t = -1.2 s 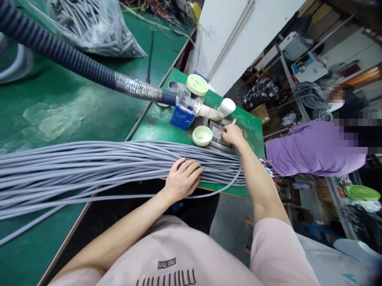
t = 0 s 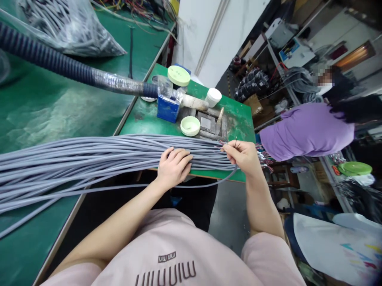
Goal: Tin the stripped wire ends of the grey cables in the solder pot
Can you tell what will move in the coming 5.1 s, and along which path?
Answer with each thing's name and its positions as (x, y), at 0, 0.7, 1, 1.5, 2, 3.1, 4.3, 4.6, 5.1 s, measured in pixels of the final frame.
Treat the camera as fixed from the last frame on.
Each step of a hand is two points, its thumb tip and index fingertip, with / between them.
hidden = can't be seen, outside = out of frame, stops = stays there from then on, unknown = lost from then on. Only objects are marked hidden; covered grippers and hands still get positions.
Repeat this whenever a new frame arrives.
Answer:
single grey cable: (143, 186) (139, 188) (147, 201) (123, 195) (111, 197) (104, 202) (136, 202) (154, 209) (142, 211)
shallow light green flux dish: (190, 126) (190, 126) (190, 126) (190, 126) (190, 126) (190, 126) (191, 129) (198, 133) (196, 132)
left hand: (189, 164)/(194, 157) (190, 165)/(194, 158) (188, 153)/(187, 147) (188, 150)/(185, 146) (188, 150)/(185, 142) (189, 144)/(185, 138) (187, 123)/(191, 114) (202, 134)/(202, 127) (209, 186)/(213, 176)
right hand: (223, 145)/(225, 153) (234, 159)/(235, 168) (266, 192)/(262, 197) (216, 177)/(218, 188) (212, 176)/(212, 186) (214, 176)/(215, 186) (224, 186)/(222, 195) (251, 207)/(246, 212) (229, 208)/(227, 203)

